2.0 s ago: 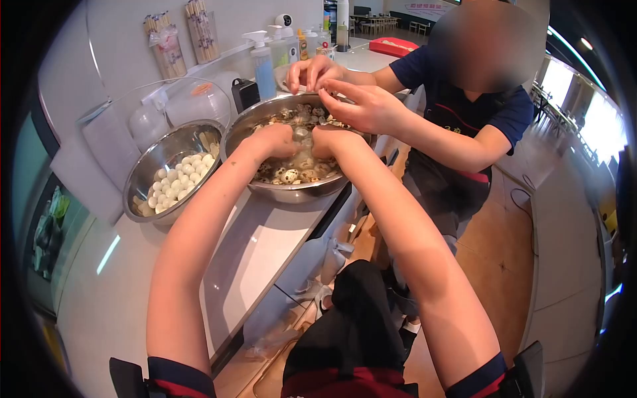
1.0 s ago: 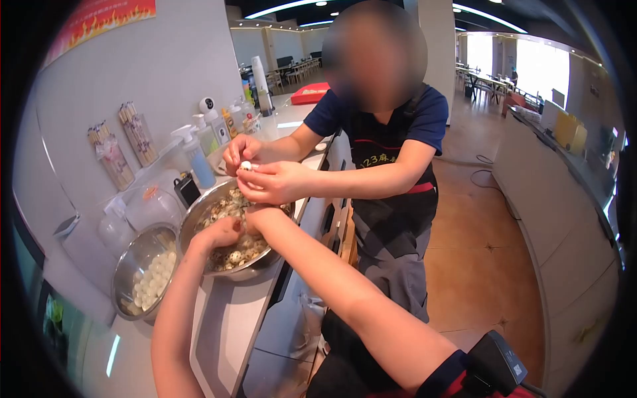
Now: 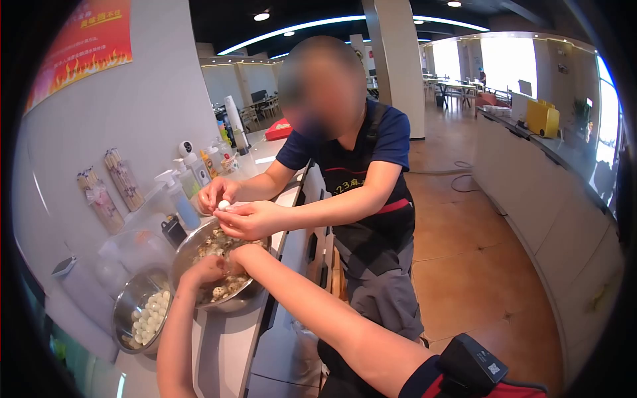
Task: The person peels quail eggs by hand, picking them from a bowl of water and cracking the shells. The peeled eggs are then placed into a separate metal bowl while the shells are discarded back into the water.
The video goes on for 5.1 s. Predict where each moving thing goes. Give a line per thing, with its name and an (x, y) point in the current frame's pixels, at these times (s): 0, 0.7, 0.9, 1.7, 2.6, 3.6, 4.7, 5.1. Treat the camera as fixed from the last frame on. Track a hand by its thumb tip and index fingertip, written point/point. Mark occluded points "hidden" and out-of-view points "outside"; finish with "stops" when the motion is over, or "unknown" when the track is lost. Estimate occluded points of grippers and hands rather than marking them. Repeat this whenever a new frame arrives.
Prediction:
left hand: (224, 272)/(224, 273) (227, 269)/(229, 265) (226, 269)/(224, 266) (165, 258)/(164, 265) (204, 288)/(203, 281) (202, 266)/(206, 264) (201, 264)/(205, 262) (201, 265)/(204, 254)

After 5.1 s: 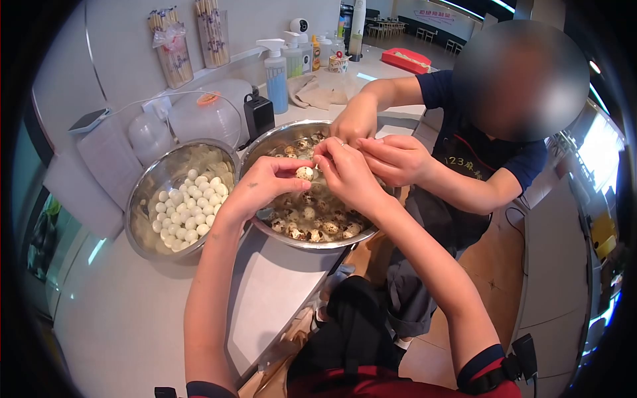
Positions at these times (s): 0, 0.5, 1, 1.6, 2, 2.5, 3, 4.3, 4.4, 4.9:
quail egg: (305, 174) (298, 167) (300, 162) (302, 166) (306, 171) (304, 169) (304, 165) (303, 163) (298, 162) (298, 166)
left hand: (308, 185)/(313, 168) (307, 175)/(309, 162) (296, 162)/(304, 155) (300, 170)/(305, 156) (299, 170)/(310, 154) (299, 169)/(306, 159) (302, 168)/(305, 156) (303, 171)/(304, 153) (300, 171)/(302, 151) (303, 180)/(307, 157)
right hand: (319, 160)/(320, 157) (313, 171)/(313, 166) (317, 163)/(319, 158) (315, 161)/(320, 157) (320, 157)/(323, 152) (316, 163)/(319, 159) (323, 152)/(326, 149) (330, 145)/(335, 144) (330, 146)/(336, 144) (354, 135)/(353, 133)

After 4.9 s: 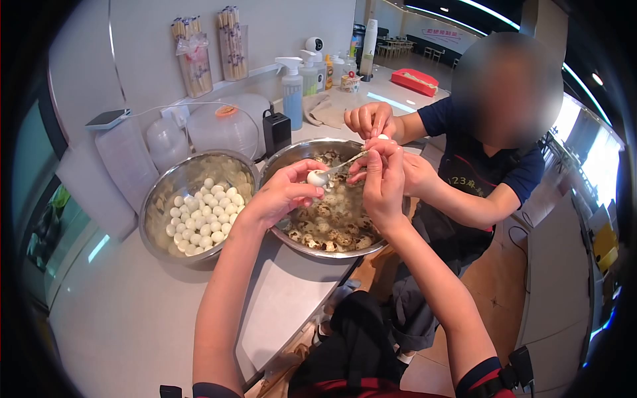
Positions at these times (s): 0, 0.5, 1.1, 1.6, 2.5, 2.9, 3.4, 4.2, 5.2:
quail egg: (317, 178) (315, 173) (331, 190) hidden hidden hidden hidden hidden hidden
quail egg: hidden hidden hidden hidden hidden (320, 191) (323, 182) (322, 176) (319, 184)
left hand: (321, 192)/(325, 171) (314, 170)/(318, 162) (330, 197)/(323, 195) (314, 202)/(308, 199) (217, 185)/(209, 185) (310, 184)/(304, 181) (327, 171)/(326, 188) (319, 170)/(321, 182) (315, 169)/(319, 180)
right hand: (369, 152)/(369, 151) (374, 152)/(372, 150) (341, 186)/(344, 185) (344, 209)/(351, 206) (336, 213)/(331, 207) (326, 197)/(325, 186) (322, 193)/(323, 181) (322, 183)/(324, 170) (328, 180)/(336, 175)

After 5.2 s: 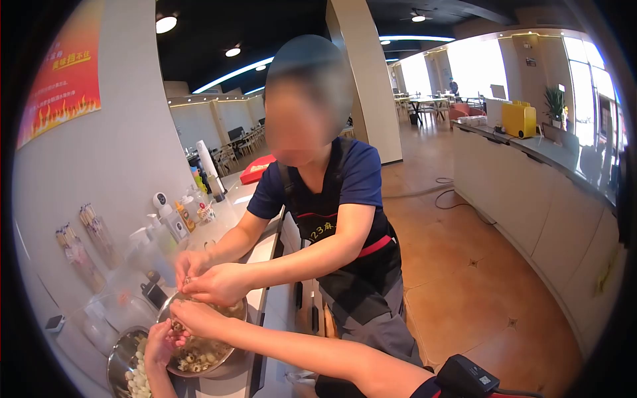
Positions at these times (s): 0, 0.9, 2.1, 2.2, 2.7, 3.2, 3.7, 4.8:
left hand: (167, 319)/(179, 323) (178, 324)/(184, 319) (176, 324)/(181, 320) (176, 325)/(180, 321) (180, 324)/(183, 321) (175, 324)/(175, 316) (177, 325)/(177, 318) (170, 321)/(173, 317)

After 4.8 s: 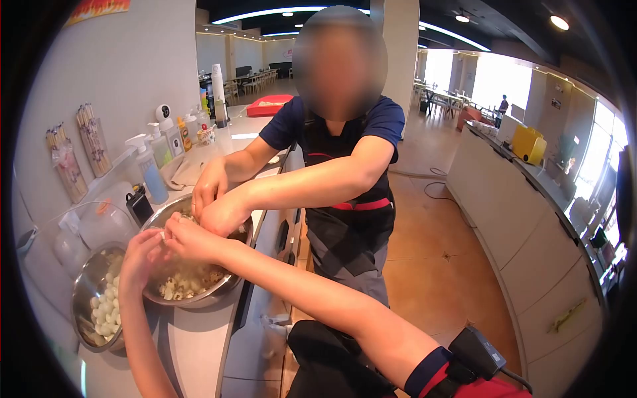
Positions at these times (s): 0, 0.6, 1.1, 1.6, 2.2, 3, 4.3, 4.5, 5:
left hand: (159, 235)/(163, 232) (160, 235)/(164, 235) (147, 229)/(149, 227) (151, 229)/(153, 227) stops
right hand: (167, 242)/(170, 237) (163, 234)/(168, 230) (156, 227)/(161, 224) (164, 235)/(164, 221) (160, 231)/(164, 225) (159, 239)/(164, 220) (157, 217)/(164, 213) (156, 224)/(164, 222) (157, 215)/(166, 214)

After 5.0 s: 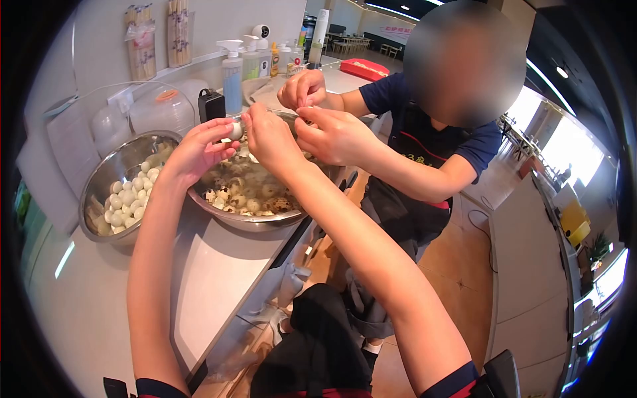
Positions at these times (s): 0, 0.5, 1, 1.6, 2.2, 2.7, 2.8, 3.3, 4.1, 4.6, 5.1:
quail egg: (235, 130) (229, 134) (227, 133) (234, 134) (223, 135) (228, 131) (229, 134) (231, 139) (236, 139) (231, 144) hidden
left hand: (230, 124)/(236, 124) (231, 123)/(236, 123) (227, 117)/(234, 123) (233, 133)/(236, 122) (229, 124)/(236, 123) (226, 117)/(241, 118) (227, 121)/(240, 119) (230, 127)/(242, 122) (234, 136)/(242, 122) (239, 150)/(247, 140) (243, 185)/(239, 186)
right hand: (247, 115)/(255, 118) (250, 111)/(259, 114) (236, 131)/(239, 122) (250, 121)/(254, 111) (257, 110)/(264, 98) (247, 122)/(248, 119) (242, 123)/(247, 119) (239, 128)/(242, 125) (249, 134)/(252, 118) (239, 143)/(244, 125) (257, 183)/(259, 173)

